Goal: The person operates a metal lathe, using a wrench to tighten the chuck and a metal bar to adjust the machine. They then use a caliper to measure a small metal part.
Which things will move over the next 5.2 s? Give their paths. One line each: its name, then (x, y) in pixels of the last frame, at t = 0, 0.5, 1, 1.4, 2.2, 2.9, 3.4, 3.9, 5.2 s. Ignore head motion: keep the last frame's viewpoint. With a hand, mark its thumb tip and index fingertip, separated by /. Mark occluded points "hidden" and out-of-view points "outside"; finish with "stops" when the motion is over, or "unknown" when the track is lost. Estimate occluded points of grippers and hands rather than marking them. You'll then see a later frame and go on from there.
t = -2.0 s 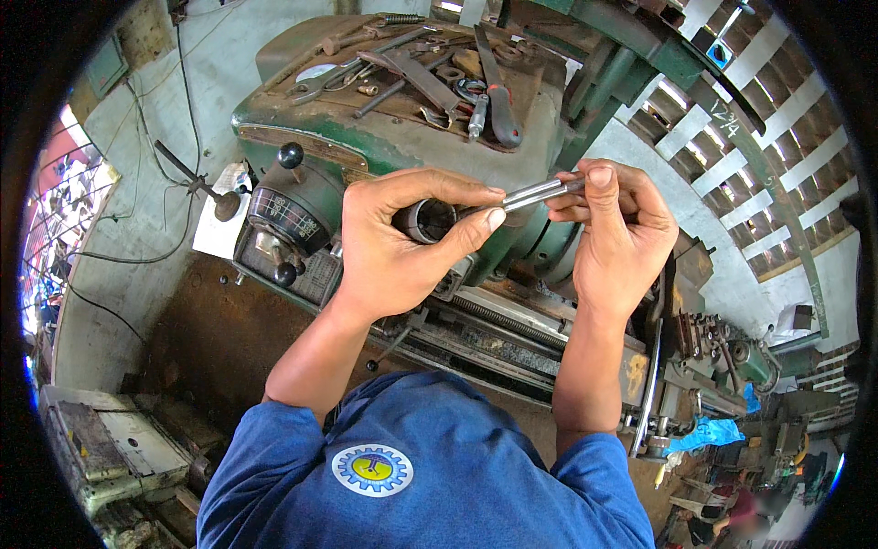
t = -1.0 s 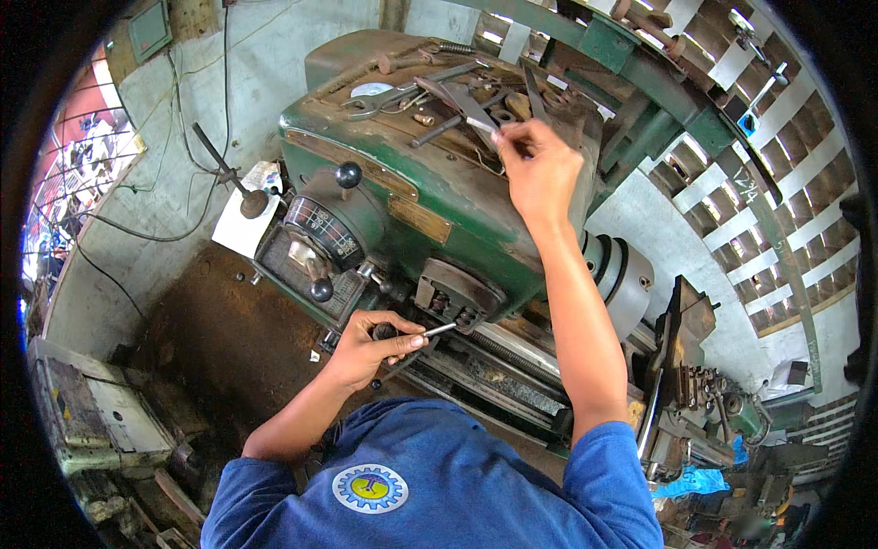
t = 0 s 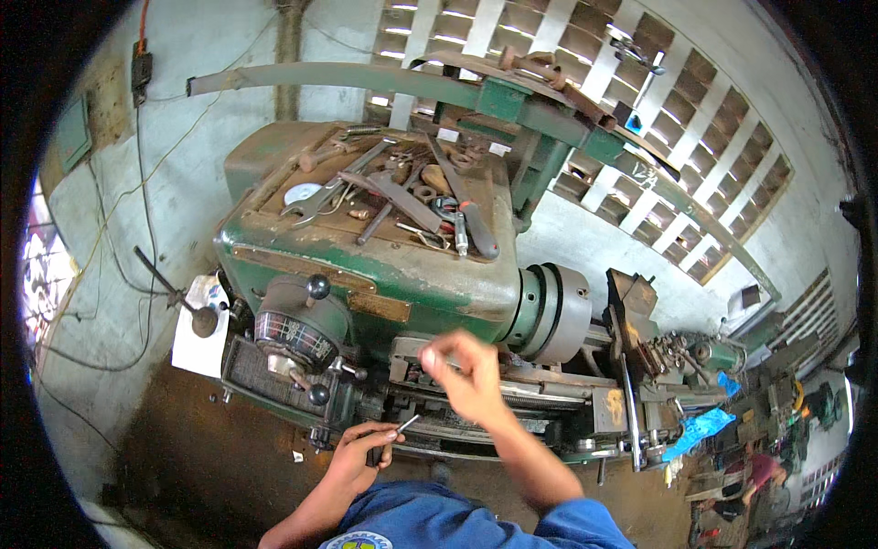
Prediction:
small silver metal pin: (407, 423) (457, 453) (531, 502) outside outside outside outside (685, 542) (703, 510)
dark hollow metal cylinder: (375, 453) (416, 474) (488, 500) outside hidden hidden outside (682, 531) (706, 507)
left hand: (391, 432)/(398, 427) (440, 461)/(445, 459) (509, 498)/(510, 488) outside outside outside outside (685, 541)/(679, 544) (705, 509)/(701, 510)
right hand: (425, 358)/(430, 354) (462, 454)/(462, 443) (535, 522)/(535, 508) outside outside outside outside outside outside

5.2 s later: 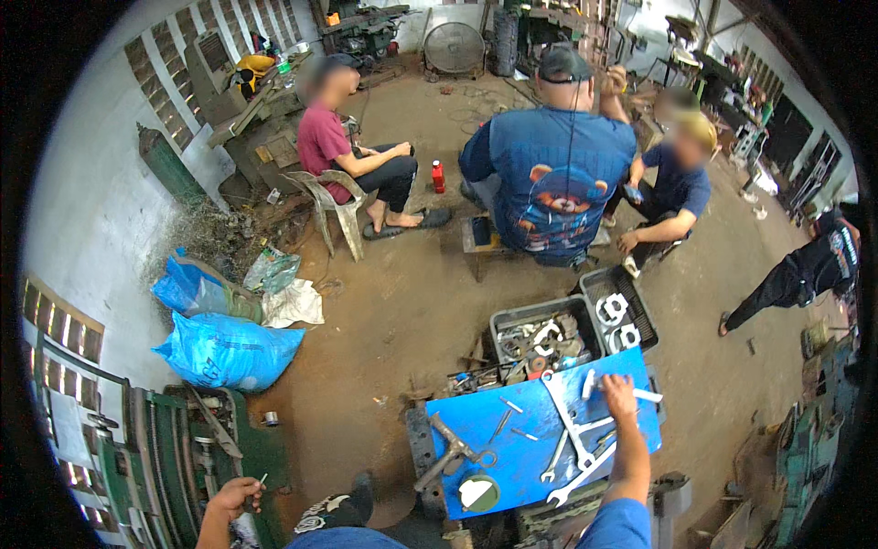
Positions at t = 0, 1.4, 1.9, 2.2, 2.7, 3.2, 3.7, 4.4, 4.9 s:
small silver metal pin: (262, 480) (237, 381) (256, 413) (242, 447) (229, 456) (234, 448) (230, 449) (226, 450) (220, 453)
dark hollow metal cylinder: (250, 502) (227, 415) (220, 420) (213, 424) (195, 432) (201, 432) (199, 432) (194, 429) (187, 431)
silver vernier caliper: (620, 390) (250, 428) (254, 419) (244, 434) (214, 456) (195, 470) (193, 467) (185, 467) (176, 471)
left hand: (258, 484)/(261, 491) (237, 402)/(259, 398) (242, 420)/(271, 405) (226, 442)/(235, 433) (210, 452)/(229, 442) (206, 432)/(238, 427) (201, 427)/(233, 428) (199, 427)/(225, 435) (197, 429)/(212, 438)
right hand: (605, 386)/(604, 379) (306, 452)/(313, 428) (313, 452)/(321, 423) (304, 456)/(304, 424) (286, 481)/(266, 446) (290, 482)/(272, 443) (289, 479)/(272, 440) (286, 482)/(258, 439) (278, 483)/(249, 444)

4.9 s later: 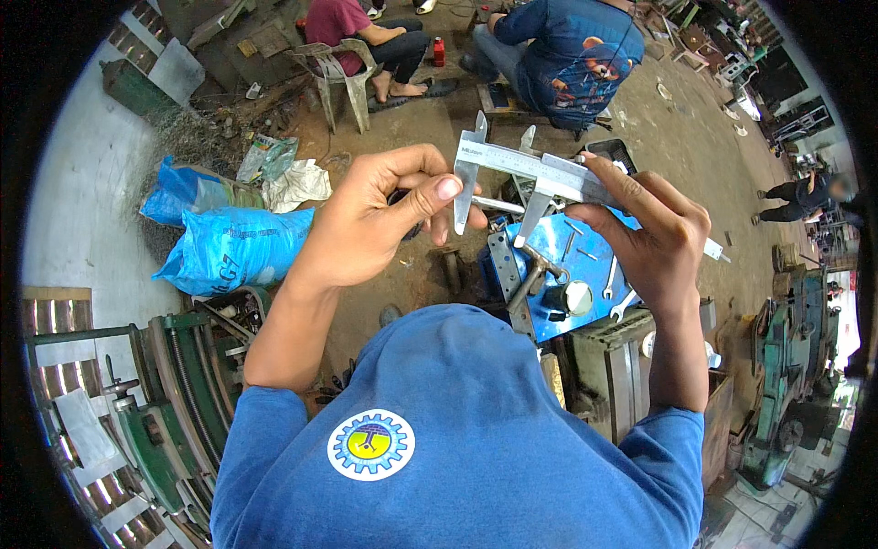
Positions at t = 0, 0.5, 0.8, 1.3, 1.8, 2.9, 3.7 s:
small silver metal pin: (498, 205) (494, 211) (475, 213) (419, 234) (296, 292) (244, 422) (135, 357)
dark hollow metal cylinder: (403, 210) (399, 216) (382, 226) hidden hidden hidden hidden
silver vernier caliper: (567, 178) (565, 182) (548, 180) (481, 195) (318, 242) (245, 374) (128, 328)
left hand: (461, 181)/(457, 203) (453, 184)/(451, 210) (436, 188)/(436, 212) (389, 221)/(403, 240) (275, 285)/(297, 296) (233, 432)/(248, 426) (132, 370)/(142, 366)
right hand: (574, 217)/(587, 157) (573, 218)/(584, 158) (557, 216)/(564, 152) (505, 225)/(501, 169) (343, 254)/(324, 222) (259, 376)/(234, 357) (133, 321)/(121, 312)

